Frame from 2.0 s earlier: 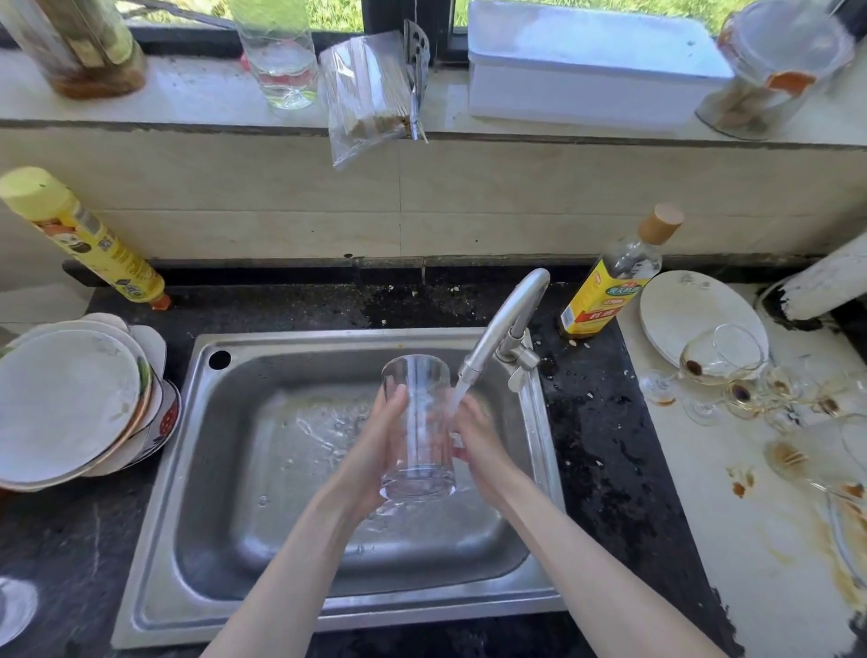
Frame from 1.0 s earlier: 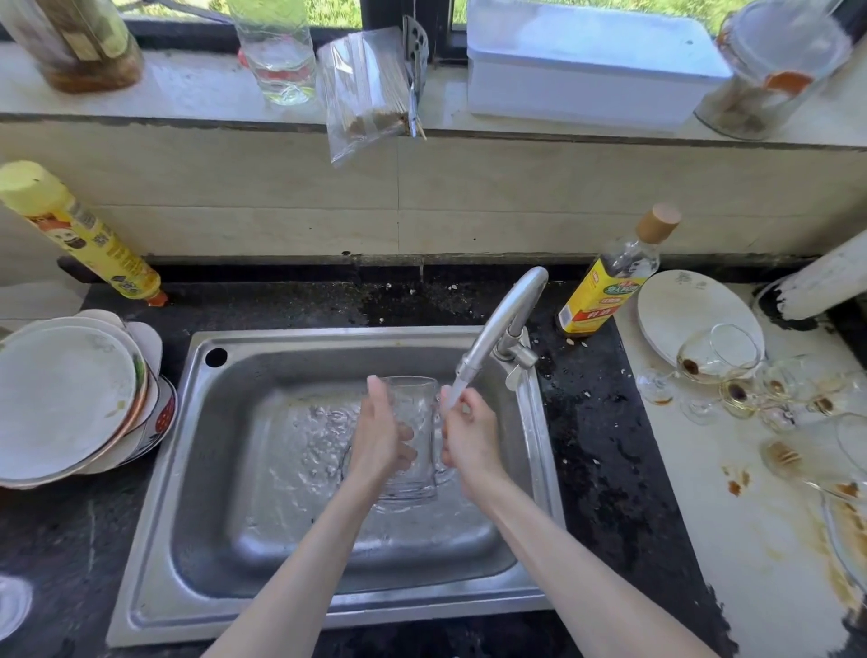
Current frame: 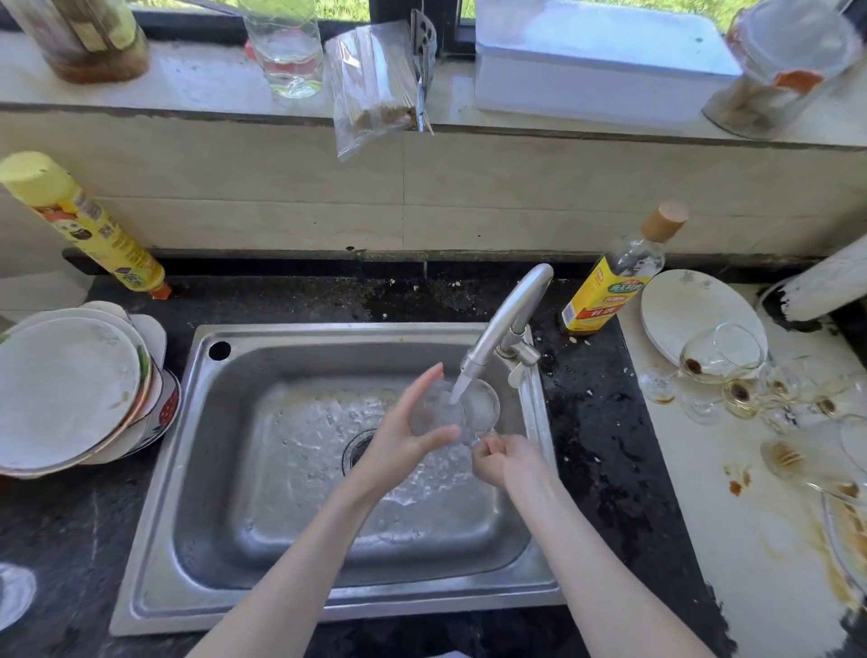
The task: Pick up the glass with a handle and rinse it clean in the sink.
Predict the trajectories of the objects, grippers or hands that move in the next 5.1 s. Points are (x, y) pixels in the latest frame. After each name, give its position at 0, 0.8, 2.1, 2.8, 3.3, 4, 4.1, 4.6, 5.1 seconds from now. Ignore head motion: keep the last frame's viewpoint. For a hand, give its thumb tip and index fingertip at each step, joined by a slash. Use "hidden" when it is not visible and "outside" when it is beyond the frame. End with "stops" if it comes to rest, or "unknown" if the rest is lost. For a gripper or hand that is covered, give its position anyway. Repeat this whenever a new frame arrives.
smooth clear glass mug: (454, 411) (422, 404) (433, 403) (467, 400) (465, 415) (487, 418) (482, 422) (471, 416) (463, 411)
left hand: (462, 430)/(447, 368) (415, 396)/(431, 410) (435, 451)/(442, 425) (476, 422)/(487, 419) (444, 469)/(488, 429) (467, 436)/(481, 436) (459, 442)/(471, 441) (471, 458)/(499, 439) (454, 466)/(482, 450)
right hand: (494, 441)/(481, 418) (433, 384)/(418, 380) (451, 418)/(488, 441) (498, 378)/(470, 390) (486, 375)/(460, 396) (490, 390)/(461, 413) (481, 392)/(455, 423) (486, 381)/(470, 400) (478, 379)/(469, 394)

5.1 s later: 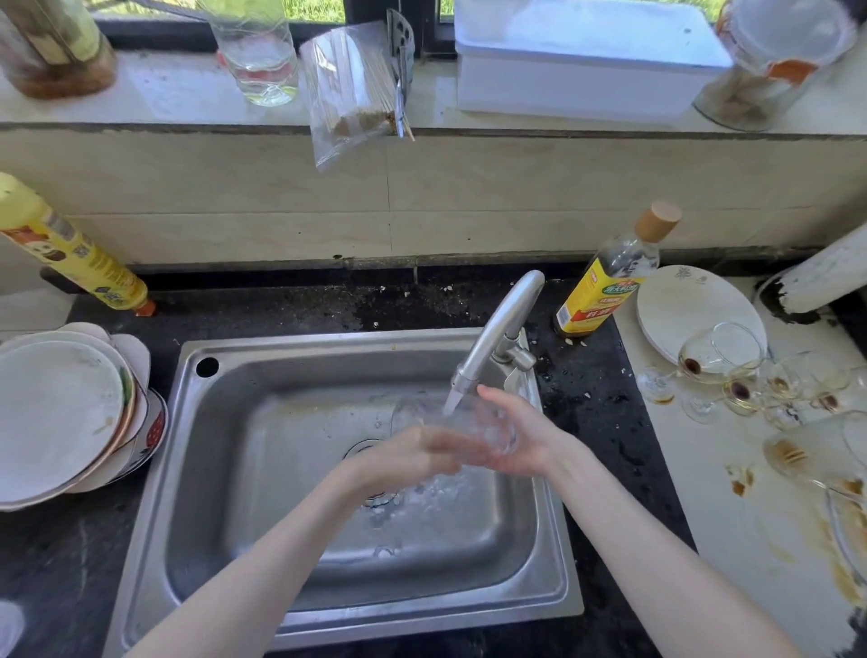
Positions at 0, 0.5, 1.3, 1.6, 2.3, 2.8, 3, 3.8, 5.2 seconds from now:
smooth clear glass mug: (458, 423) (464, 426) (494, 429) (488, 440) (468, 429) (466, 431) (457, 421) (459, 424) (453, 416)
left hand: (449, 482)/(478, 463) (462, 403)/(484, 410) (477, 393)/(508, 417) (510, 463)/(517, 464) (472, 433)/(472, 451) (460, 449)/(451, 449) (468, 401)/(443, 422) (453, 437)/(436, 442) (471, 450)/(445, 379)
right hand: (472, 389)/(464, 404) (487, 385)/(468, 403) (514, 396)/(498, 418) (509, 404)/(483, 427) (489, 413)/(465, 437) (472, 411)/(447, 442) (474, 400)/(455, 423) (478, 412)/(448, 432) (508, 399)/(495, 388)

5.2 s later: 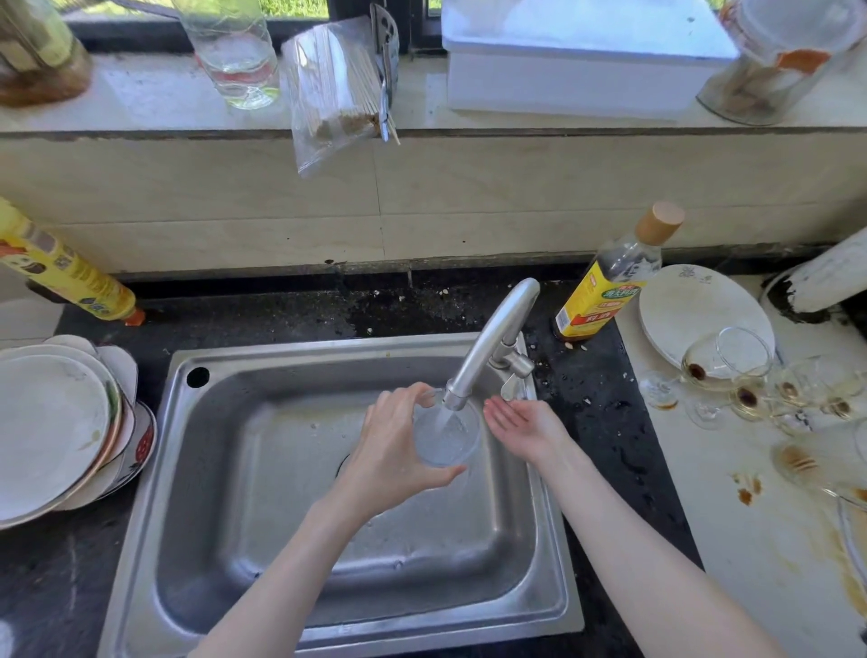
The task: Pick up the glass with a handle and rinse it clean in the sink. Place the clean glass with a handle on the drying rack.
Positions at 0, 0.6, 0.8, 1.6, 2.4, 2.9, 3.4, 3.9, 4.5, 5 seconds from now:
smooth clear glass mug: (446, 430) (453, 423) (448, 425) (444, 479) (436, 503) (450, 510) (472, 524) (535, 610) outside hidden
metal faucet handle: (515, 379) (527, 365) (527, 358) stops
left hand: (465, 466)/(437, 392) (473, 453)/(445, 382) (469, 454)/(438, 387) (439, 468)/(393, 425) (419, 531)/(401, 464) (423, 534)/(430, 483) (411, 508)/(422, 497) (396, 540)/(394, 467) outside unknown
right hand: (505, 407)/(492, 396) (540, 360)/(526, 357) (551, 352)/(528, 356) (472, 445)/(449, 451) (496, 440)/(476, 434) (502, 476)/(496, 516) (511, 484)/(510, 534) (572, 558)/(546, 583) outside unknown

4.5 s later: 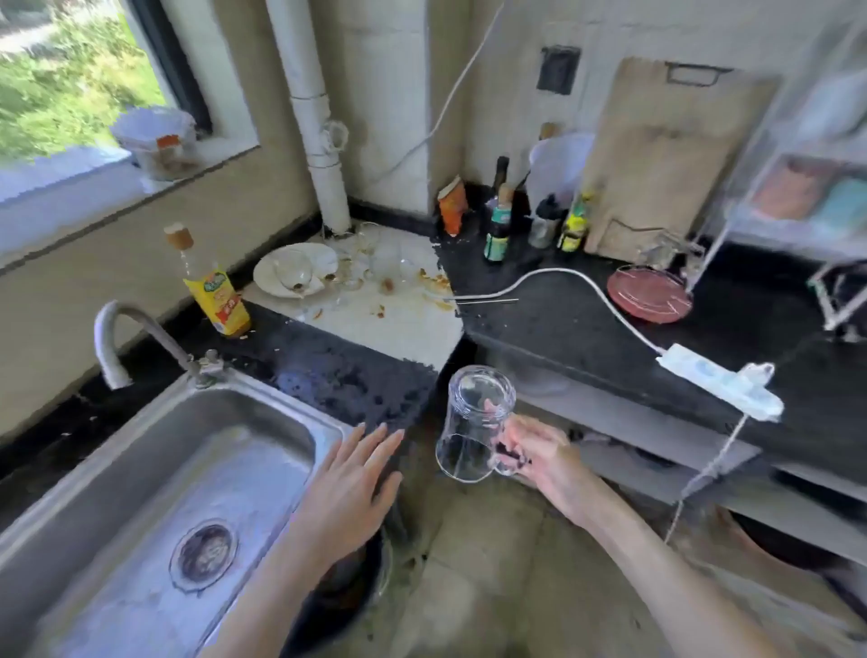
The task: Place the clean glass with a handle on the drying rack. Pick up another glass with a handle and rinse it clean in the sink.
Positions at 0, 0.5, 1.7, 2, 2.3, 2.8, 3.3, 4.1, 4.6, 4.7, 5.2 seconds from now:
smooth clear glass mug: (474, 423) outside outside outside outside outside outside hidden hidden hidden hidden
left hand: (397, 464)/(394, 448) (831, 562)/(801, 517) outside outside outside outside outside (716, 490)/(649, 459) (497, 353)/(453, 334) (463, 349)/(429, 328) (369, 303)/(349, 283)
right hand: (501, 424)/(513, 448) outside outside outside outside outside outside (758, 426)/(688, 387) (512, 306)/(492, 281) (485, 295)/(468, 274) (407, 266)/(405, 253)

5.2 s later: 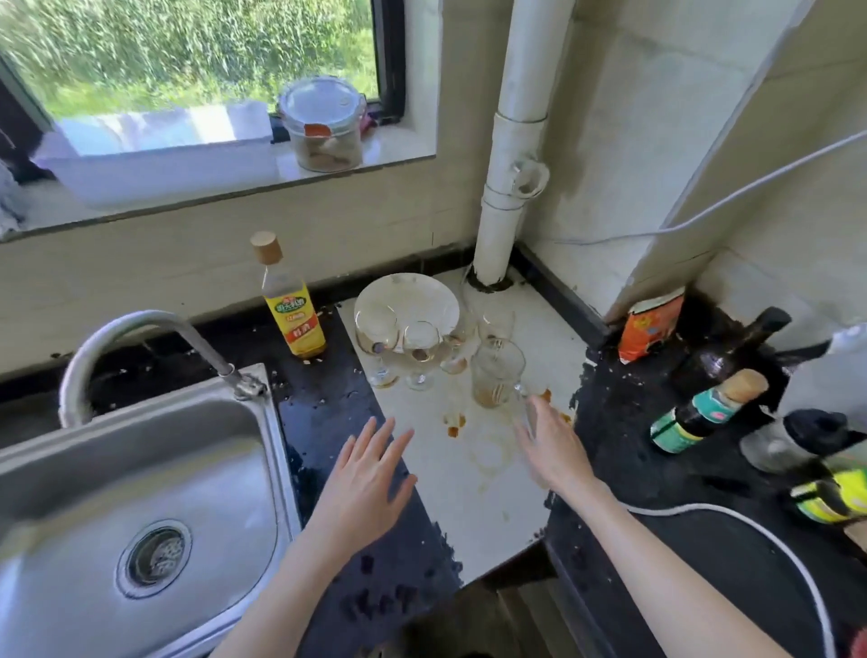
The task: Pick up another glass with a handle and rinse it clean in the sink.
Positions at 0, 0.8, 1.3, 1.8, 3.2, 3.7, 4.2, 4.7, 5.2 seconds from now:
ribbed clear glass mug: (496, 373) (461, 411) (229, 507) (121, 513) (150, 482) (153, 484) (165, 543) (155, 536) (134, 485)
metal faucet handle: (253, 385) (253, 385) (253, 385) (253, 385) (239, 399) (215, 401) stops
left hand: (415, 466)/(412, 416) (411, 473)/(385, 421) (240, 549)/(197, 485) (130, 547)/(84, 495) (157, 506)/(120, 458) (152, 509)/(118, 460) (148, 493)/(170, 529) (137, 508)/(161, 512) (131, 515)/(89, 460)
right hand: (515, 423)/(529, 393) (485, 420)/(480, 432) (258, 507)/(258, 527) (134, 506)/(132, 525) (230, 443)/(232, 417) (181, 479)/(180, 480) (179, 494)/(190, 509) (170, 493)/(163, 502) (169, 476)/(164, 482)

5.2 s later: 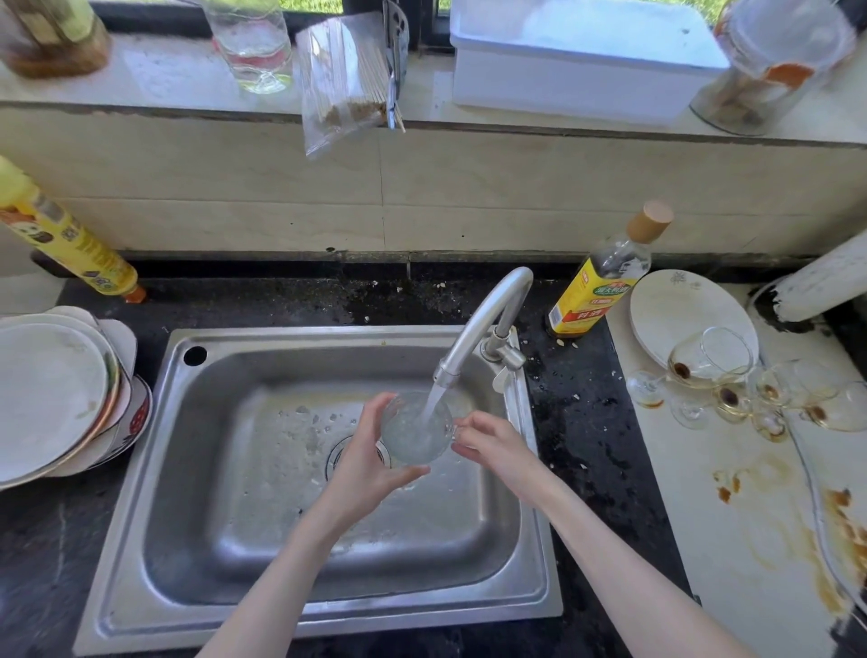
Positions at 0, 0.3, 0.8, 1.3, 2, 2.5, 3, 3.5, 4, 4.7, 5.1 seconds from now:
ribbed clear glass mug: (416, 430) (419, 429) (415, 430) (418, 431) (414, 434) (421, 451) (413, 456) (420, 447) (428, 434) (435, 432) (443, 440)
left hand: (428, 471)/(402, 400) (432, 471)/(405, 397) (431, 470)/(407, 397) (434, 473)/(410, 400) (432, 475)/(406, 408) (413, 424)/(425, 432) (406, 381)/(408, 394) (409, 390)/(403, 379) (417, 372)/(395, 402) (414, 373)/(419, 352) (436, 384)/(439, 356)
right hand: (455, 438)/(451, 443) (453, 437)/(460, 445) (445, 431)/(446, 441) (448, 434)/(452, 443) (447, 431)/(459, 445) (453, 420)/(451, 442) (447, 413)/(432, 429) (456, 412)/(441, 424) (450, 386)/(418, 393) (457, 400)/(409, 419) (457, 390)/(408, 409)

